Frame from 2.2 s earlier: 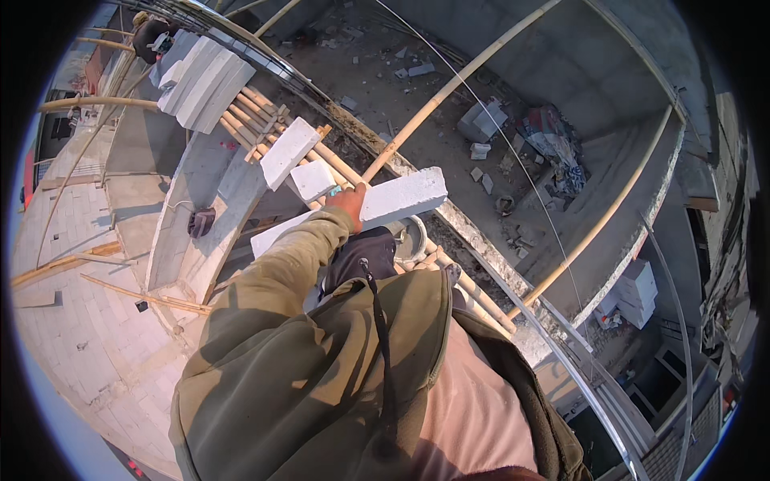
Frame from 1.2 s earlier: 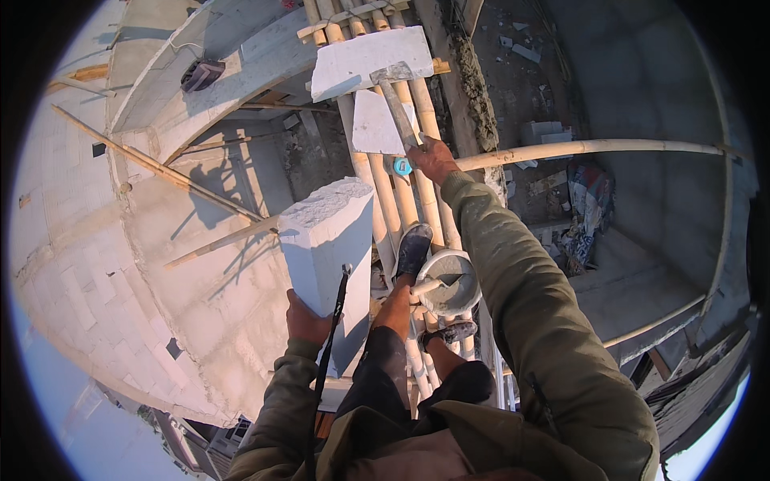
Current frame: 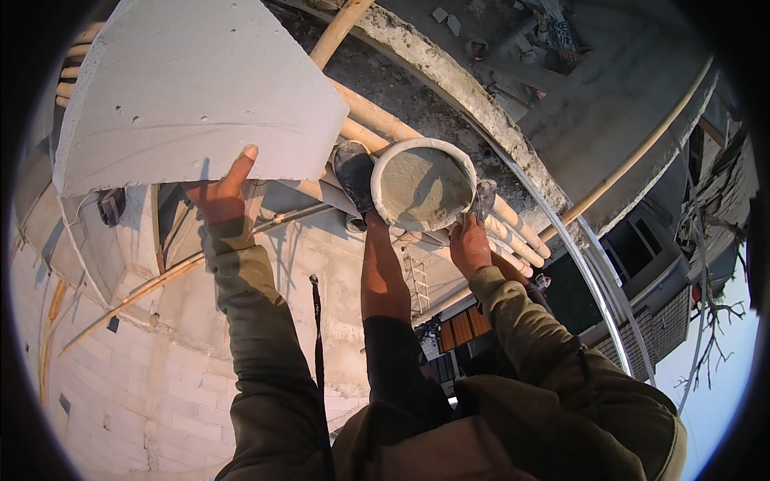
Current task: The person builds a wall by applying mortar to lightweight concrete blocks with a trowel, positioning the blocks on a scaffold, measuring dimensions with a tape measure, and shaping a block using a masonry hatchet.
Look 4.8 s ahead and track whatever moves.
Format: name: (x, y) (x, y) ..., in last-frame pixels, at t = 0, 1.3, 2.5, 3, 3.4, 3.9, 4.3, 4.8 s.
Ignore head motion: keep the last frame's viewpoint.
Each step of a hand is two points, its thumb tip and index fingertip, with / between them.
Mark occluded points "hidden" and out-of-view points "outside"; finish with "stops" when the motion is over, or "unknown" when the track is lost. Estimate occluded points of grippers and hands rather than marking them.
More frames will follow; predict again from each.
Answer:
long white concrete block: (199, 96) (213, 222) (199, 107) (284, 308) (480, 270) (447, 40) outside outside
metal mortar trowel: (457, 220) (314, 121) (434, 202) stops
left hand: (251, 150)/(216, 129) (280, 232)/(263, 216) (235, 148)/(192, 161) (275, 319)/(275, 276) (482, 242)/(500, 223) (461, 180)/(465, 175) (444, 180)/(452, 185) (443, 174)/(453, 179)
right hand: (454, 221)/(461, 215) (363, 175)/(355, 146) (281, 226)/(266, 157) (364, 374)/(303, 378) (557, 319)/(563, 252) (555, 121)/(575, 19) outside outside

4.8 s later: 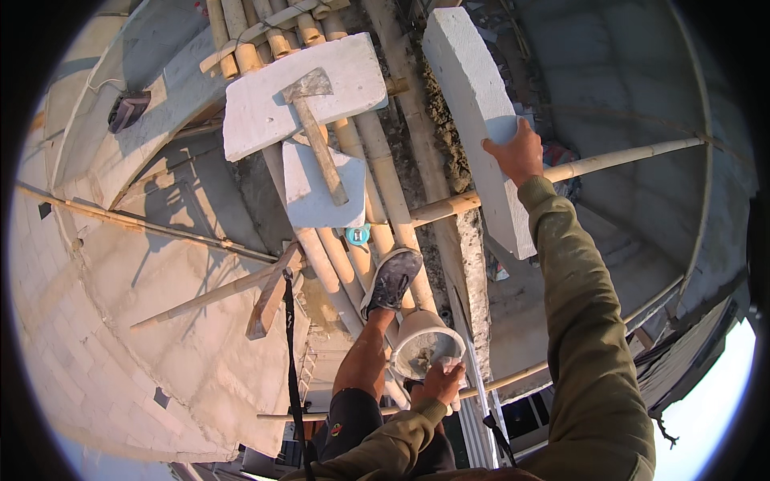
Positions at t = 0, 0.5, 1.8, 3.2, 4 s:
long white concrete block: (479, 126) (468, 117) (453, 105) (446, 101) (464, 93)
wooden-handled masonry hatchet: (316, 130) (316, 130) (316, 130) (316, 130) (482, 155)
left hand: (461, 364)/(459, 364) (466, 361)/(463, 359) (464, 354)/(466, 353) (469, 358)/(468, 353) (439, 302)/(436, 298)
right hand: (486, 142)/(517, 125) (466, 124)/(497, 109) (453, 109)/(485, 98) (417, 131)/(426, 107) (465, 217)/(480, 200)

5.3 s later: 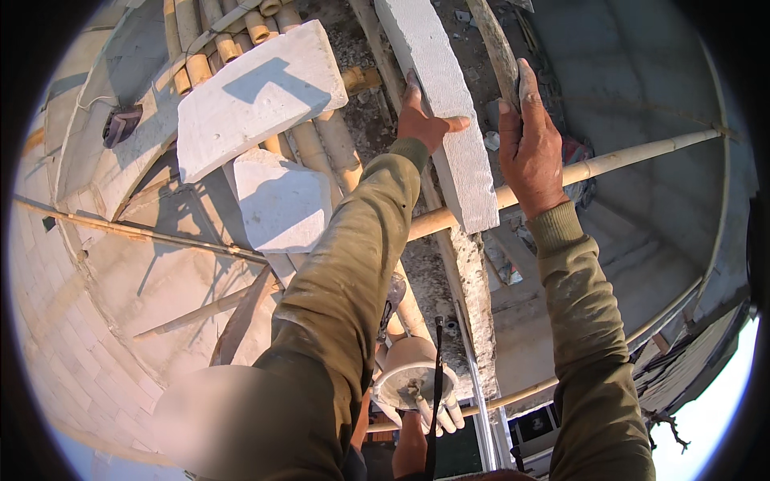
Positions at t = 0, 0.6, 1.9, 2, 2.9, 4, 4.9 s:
long white concrete block: (443, 108) (449, 107) (465, 151) (457, 144) (445, 105) (441, 96) (441, 96)
wooden-handled masonry hatchet: (496, 42) (471, 56) (505, 236) (499, 234) (499, 234) (282, 163) (264, 127)
left hand: (467, 123)/(417, 81) (474, 125)/(418, 75) (471, 157)/(426, 113) (469, 163)/(428, 118) (468, 166)/(427, 141) (474, 391)/(472, 388) (454, 395)/(456, 397)
right hand: (506, 110)/(523, 67) (484, 104)/(498, 76) (495, 272)/(507, 276) (491, 270)/(502, 273) (489, 272)/(498, 276) (295, 227)/(314, 209) (476, 266)/(502, 256)

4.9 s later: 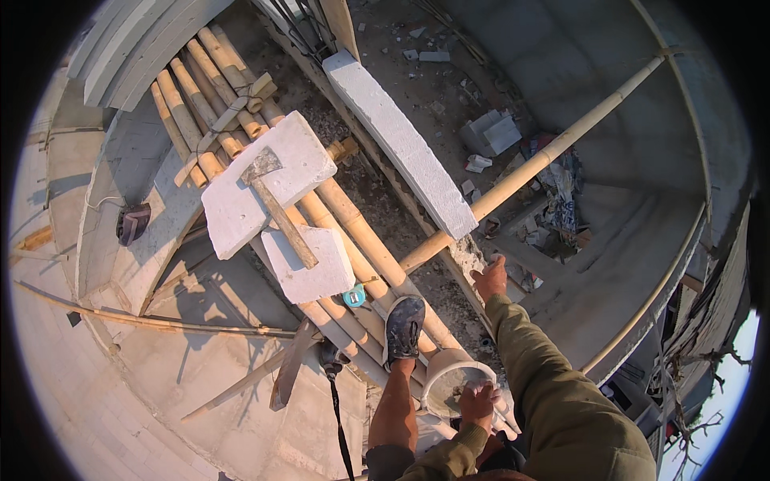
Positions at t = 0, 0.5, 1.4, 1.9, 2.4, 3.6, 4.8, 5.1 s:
long white concrete block: (401, 144) (401, 144) (392, 136) (387, 126) (407, 139) (277, 223) (265, 223) (265, 223)
left hand: (491, 383)/(493, 384) (482, 389)/(481, 388) (482, 385)/(478, 385) (483, 378)/(482, 378) (491, 375)/(492, 375) (504, 356)/(501, 355) (455, 387)/(456, 386) (436, 383)/(436, 376)
right hand: (477, 271)/(497, 256) (456, 261)/(494, 226) (422, 214)/(447, 169) (398, 173)/(426, 133) (425, 160)/(445, 134) (276, 219)/(299, 204) (454, 417)/(460, 405) (476, 421)/(480, 410)

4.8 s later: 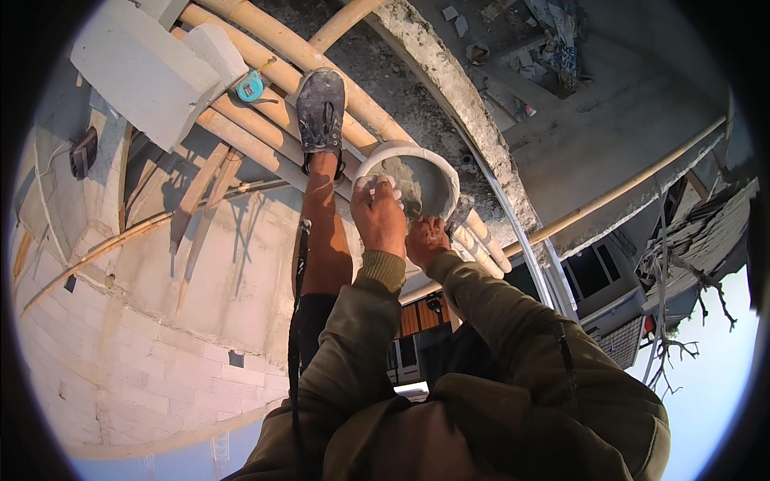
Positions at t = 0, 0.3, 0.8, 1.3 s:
metal mortar trowel: (410, 198) (421, 195) (443, 209) (466, 225)
left hand: (384, 184)/(389, 184) (350, 176)/(353, 168) (371, 166)/(371, 162) (400, 177)/(395, 179)
right hand: (412, 239)/(419, 222) (438, 244)/(444, 229) (448, 229)/(446, 208) (478, 247)/(487, 230)

